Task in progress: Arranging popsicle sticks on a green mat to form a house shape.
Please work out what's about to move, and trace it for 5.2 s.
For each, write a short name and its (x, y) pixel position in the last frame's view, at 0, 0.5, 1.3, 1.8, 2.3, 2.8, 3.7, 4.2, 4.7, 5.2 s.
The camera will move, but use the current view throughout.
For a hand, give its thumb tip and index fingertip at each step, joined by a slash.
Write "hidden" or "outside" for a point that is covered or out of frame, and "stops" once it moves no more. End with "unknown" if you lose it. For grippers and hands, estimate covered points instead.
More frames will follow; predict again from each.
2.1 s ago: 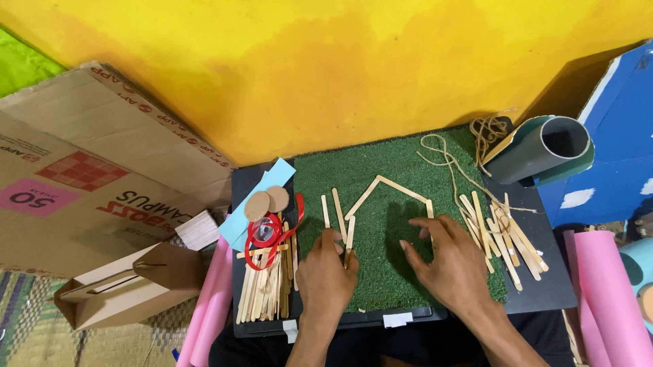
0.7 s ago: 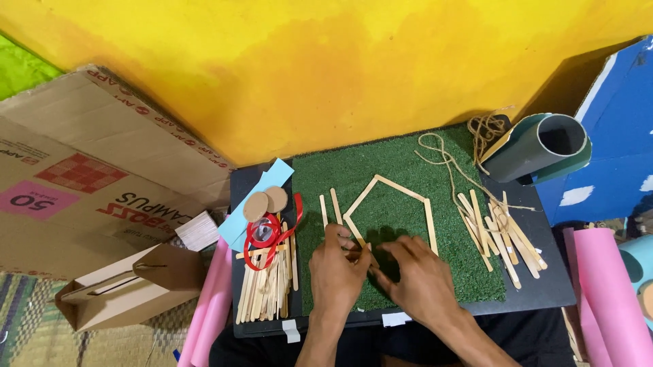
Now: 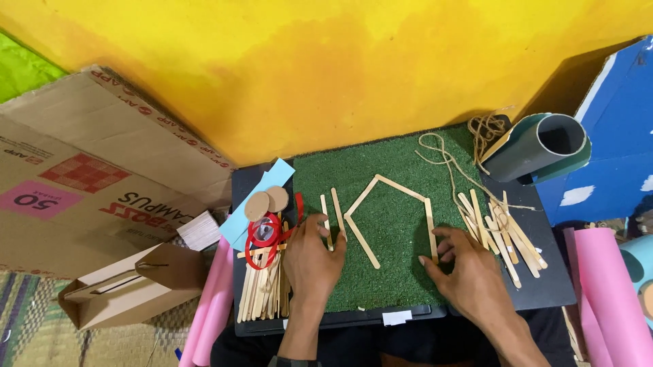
wooden popsicle stick: (339, 213) (339, 213) (338, 214) (336, 216) (329, 214) (400, 254) (400, 263) stops
left hand: (337, 236)/(324, 220) (340, 234)/(325, 219) (341, 236)/(327, 218) (336, 242)/(318, 222) (324, 247)/(303, 227) (370, 269)/(369, 246) (374, 270)/(373, 257) (378, 279)/(377, 256) (372, 274)/(373, 261) (371, 275)/(370, 263)
right hand: (428, 266)/(437, 234) (429, 262)/(443, 234) (423, 270)/(434, 238) (421, 271)/(434, 239) (425, 263)/(436, 233) (421, 264)/(416, 237) (422, 273)/(419, 257) stops

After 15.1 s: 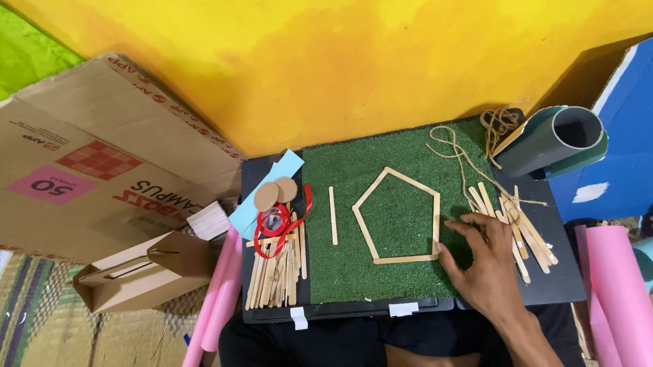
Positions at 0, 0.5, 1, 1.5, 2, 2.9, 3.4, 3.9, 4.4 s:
wooden popsicle stick: (371, 189) (371, 189) (371, 189) (371, 189) (371, 189) (371, 189) (371, 189) (376, 183) (365, 156)
wooden popsicle stick: (412, 181) (412, 181) (412, 181) (412, 181) (412, 181) (412, 181) (412, 181) (412, 179) (406, 152)
right hand: (439, 250)/(450, 225) (430, 254)/(442, 229) (424, 262)/(437, 231) (424, 267)/(430, 241) (424, 268)/(431, 242) (424, 270)/(426, 245) (428, 227)/(436, 205) (421, 191)/(419, 172) (416, 160)/(415, 148)

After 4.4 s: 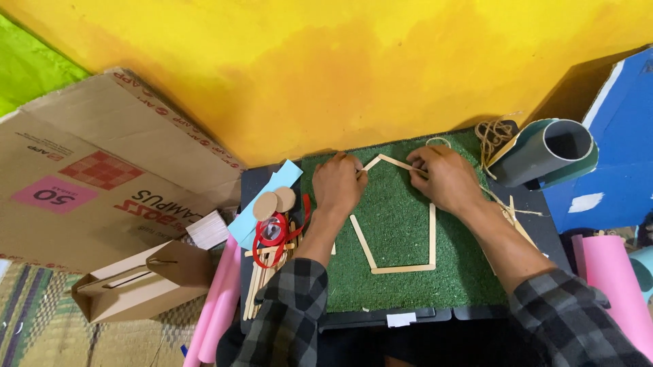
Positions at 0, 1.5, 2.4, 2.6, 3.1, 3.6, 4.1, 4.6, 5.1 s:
wooden popsicle stick: (363, 242) (364, 241) (353, 216) (354, 214) (352, 207) (351, 205) (348, 205) stops
wooden popsicle stick: (432, 234) (434, 233) (432, 210) (432, 207) (437, 208) (438, 210) (440, 204) stops
left hand: (361, 175)/(357, 170) (362, 235)/(348, 219) (353, 208)/(338, 192) (353, 207)/(339, 192) (349, 197)/(329, 180) (349, 202)/(333, 185) (379, 189)/(380, 174) (427, 170)/(431, 168) (427, 171)/(428, 169)
right hand: (414, 174)/(413, 162) (432, 237)/(446, 228) (433, 211)/(444, 202) (436, 209)/(446, 199) (439, 210)/(450, 198) (440, 213)/(451, 201) (440, 205)/(454, 193) (431, 208)/(447, 187) (433, 207)/(446, 184)

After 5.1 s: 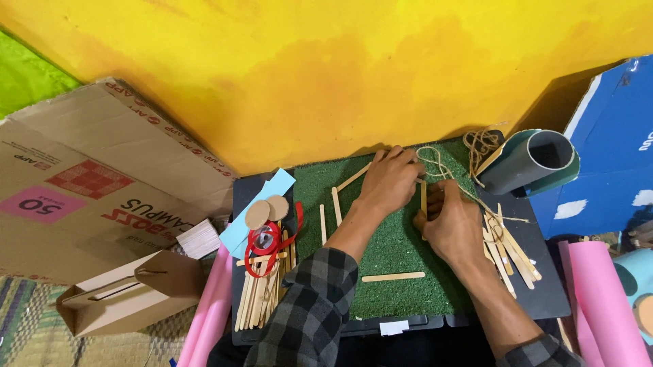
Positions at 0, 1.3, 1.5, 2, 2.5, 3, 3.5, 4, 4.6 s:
wooden popsicle stick: (393, 276) (393, 276) (393, 276) (391, 279) (385, 282) (376, 274) (359, 255) stops
wooden popsicle stick: hidden (412, 178) (390, 175) stops
left hand: (414, 179)/(415, 176) (408, 183)/(414, 172) (394, 183)/(400, 167) (371, 290)/(371, 265) (365, 283)/(365, 277) (339, 264)/(338, 243) (325, 221)/(316, 201) (338, 212)/(317, 190) (337, 212)/(321, 190)
right hand: (420, 214)/(432, 191) (420, 215)/(432, 183) (419, 218)/(432, 184) (409, 287)/(403, 261) (403, 294)/(405, 282) (394, 291)/(392, 278) (372, 270)/(374, 257) stops

